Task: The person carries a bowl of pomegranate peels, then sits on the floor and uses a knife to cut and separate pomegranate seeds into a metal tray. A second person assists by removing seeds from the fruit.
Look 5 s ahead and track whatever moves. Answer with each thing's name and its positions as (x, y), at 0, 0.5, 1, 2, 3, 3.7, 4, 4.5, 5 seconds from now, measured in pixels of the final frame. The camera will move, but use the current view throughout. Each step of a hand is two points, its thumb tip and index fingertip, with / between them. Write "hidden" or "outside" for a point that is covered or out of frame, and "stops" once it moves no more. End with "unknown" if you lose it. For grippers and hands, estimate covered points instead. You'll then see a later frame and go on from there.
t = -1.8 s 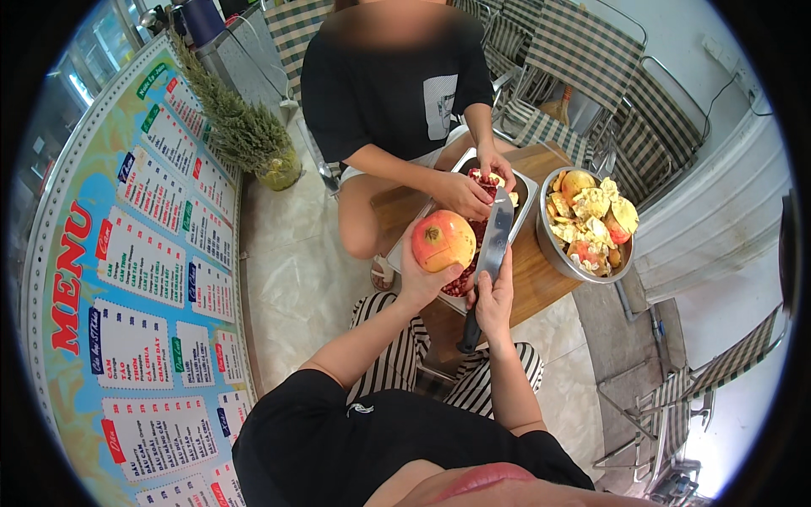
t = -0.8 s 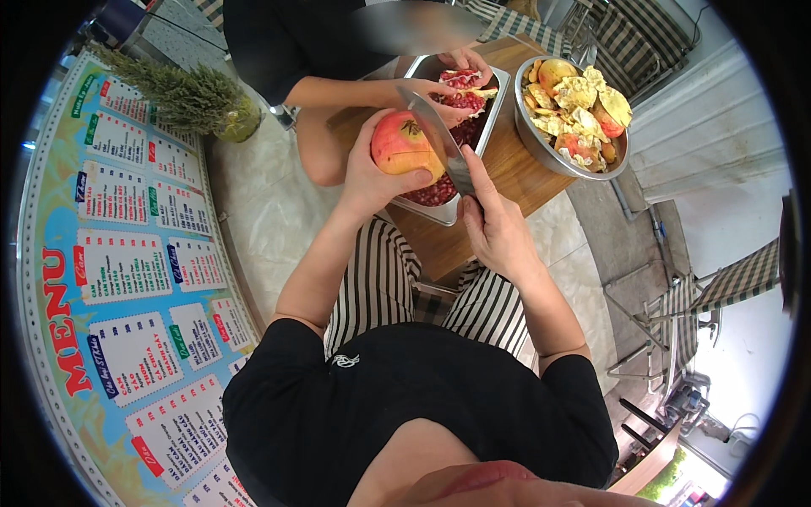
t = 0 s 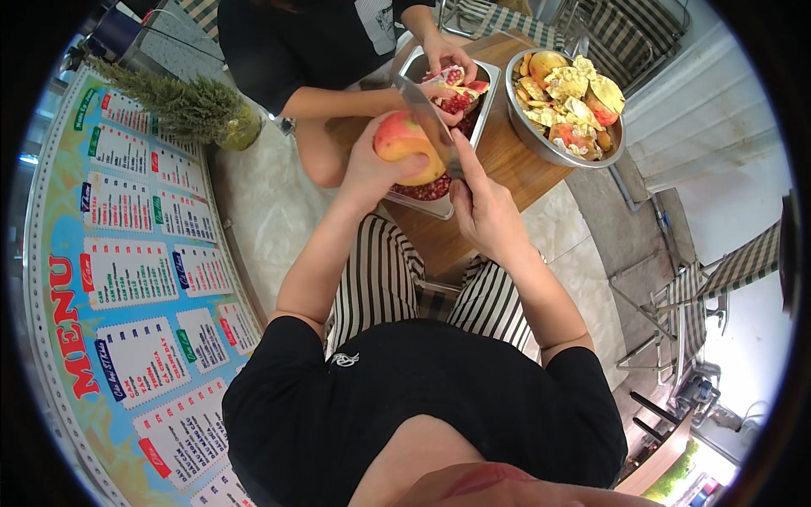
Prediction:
whole red-yellow pomegranate: (408, 147) (405, 125) (413, 111) (388, 93) (392, 120) (396, 123) (401, 118) (395, 100) (407, 97)
large black-handled knife: (437, 133) (445, 129) (452, 132) (458, 145) (445, 133) (442, 133) (439, 114) (443, 133) (448, 130)
left hand: (429, 166)/(404, 117) (408, 118)/(407, 97) (392, 90)/(422, 89) (341, 124)/(393, 68) (423, 149)/(383, 85) (424, 154)/(387, 87) (431, 151)/(393, 84) (401, 101)/(379, 71) (392, 82)/(413, 77)
right hand: (459, 190)/(458, 133) (457, 183)/(466, 124) (464, 186)/(473, 129) (459, 165)/(484, 110) (464, 189)/(465, 128) (461, 186)/(462, 124) (456, 168)/(458, 104) (459, 192)/(465, 134) (463, 185)/(469, 132)

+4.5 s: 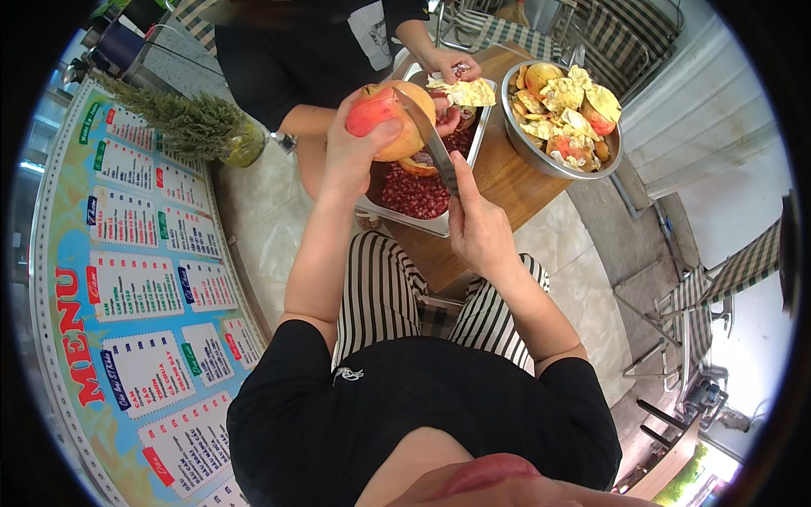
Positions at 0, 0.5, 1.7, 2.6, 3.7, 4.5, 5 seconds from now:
whole red-yellow pomegranate: (390, 120) (402, 117) (408, 165) (413, 169) (456, 141) (413, 167) (411, 169)
large black-handled knife: (437, 152) (443, 149) (548, 118) (550, 124) (539, 194) (480, 198) (467, 197)
left hand: (395, 122)/(374, 91) (386, 104)/(408, 96) (429, 188)/(387, 140) (434, 194)/(396, 142) (474, 176)/(442, 108) (428, 200)/(405, 134) (425, 198)/(398, 139)
right hand: (455, 209)/(458, 153) (459, 203)/(462, 151) (562, 140)/(563, 131) (566, 149)/(562, 128) (584, 229)/(557, 196) (537, 222)/(502, 195) (512, 223)/(485, 194)

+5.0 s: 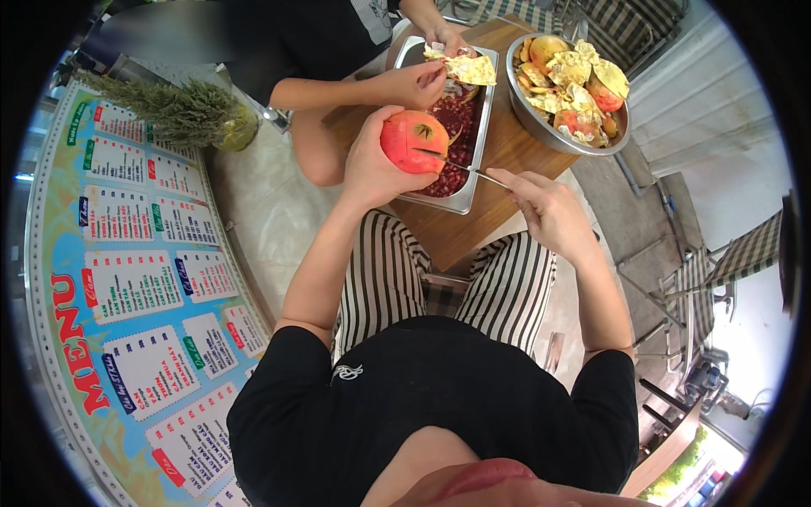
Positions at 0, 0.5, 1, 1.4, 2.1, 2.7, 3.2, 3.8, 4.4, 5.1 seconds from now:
whole red-yellow pomegranate: (414, 143) (414, 146) (416, 144) (422, 147) (424, 150) (416, 151) (416, 150) (519, 60) (557, 57) (560, 66)
large black-handled knife: (476, 172) (470, 178) (466, 174) (555, 86) (569, 113) (569, 113) (577, 109) (614, 123) (622, 137) (630, 133)
pomegranate crown piece: hidden hidden (426, 126) (429, 133) (438, 129) (604, 82) hidden hidden (614, 132) (614, 132)
left hand: (431, 174)/(400, 112) (436, 175)/(396, 122) (438, 167)/(390, 122) (443, 170)/(402, 124) (443, 179)/(409, 122) (427, 172)/(382, 125) (361, 124)/(417, 115) (507, 33)/(519, 37) (559, 38)/(557, 38) (570, 43)/(565, 49)
right hand: (523, 200)/(495, 169) (511, 215)/(485, 178) (484, 210)/(474, 179) (558, 116)/(562, 96) (444, 137)/(436, 123) (594, 81)/(605, 78) (579, 126)/(584, 116) (608, 142)/(608, 110) (621, 177)/(618, 133) (638, 178)/(625, 138)

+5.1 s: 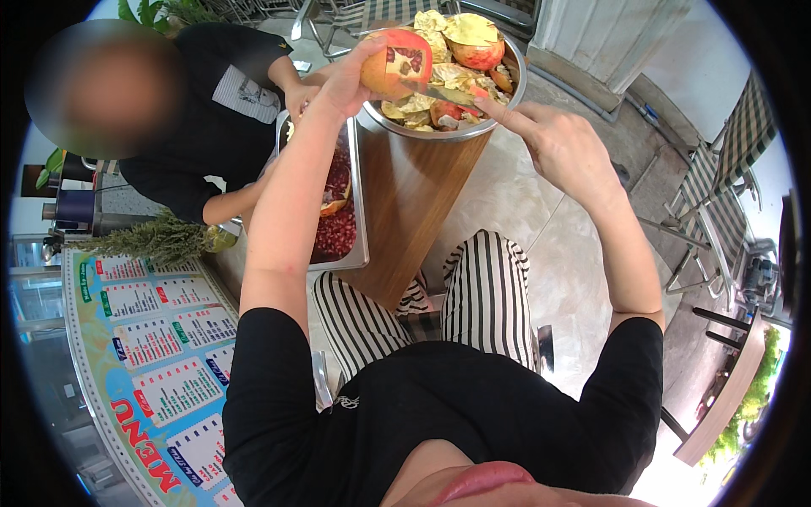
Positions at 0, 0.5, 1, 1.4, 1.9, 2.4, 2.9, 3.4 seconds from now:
whole red-yellow pomegranate: (395, 63) (399, 65) (397, 70) (388, 74) (386, 78) (379, 79) stops
large black-handled knife: (461, 99) (459, 99) (456, 117) (458, 105) (459, 108) (440, 110) (432, 111) (435, 136)
left hand: (380, 37)/(397, 39) (378, 39)/(398, 42) (375, 50)/(390, 49) (380, 55)/(386, 53) (387, 63)/(385, 59) (378, 63)/(371, 61) (368, 64)/(360, 67) (364, 67)/(348, 72)
right hand: (535, 131)/(485, 99) (526, 137)/(482, 100) (478, 152)/(463, 113) (508, 140)/(470, 103) (501, 137)/(469, 105) (468, 147)/(453, 117) (457, 154)/(446, 118) (432, 148)/(435, 118)

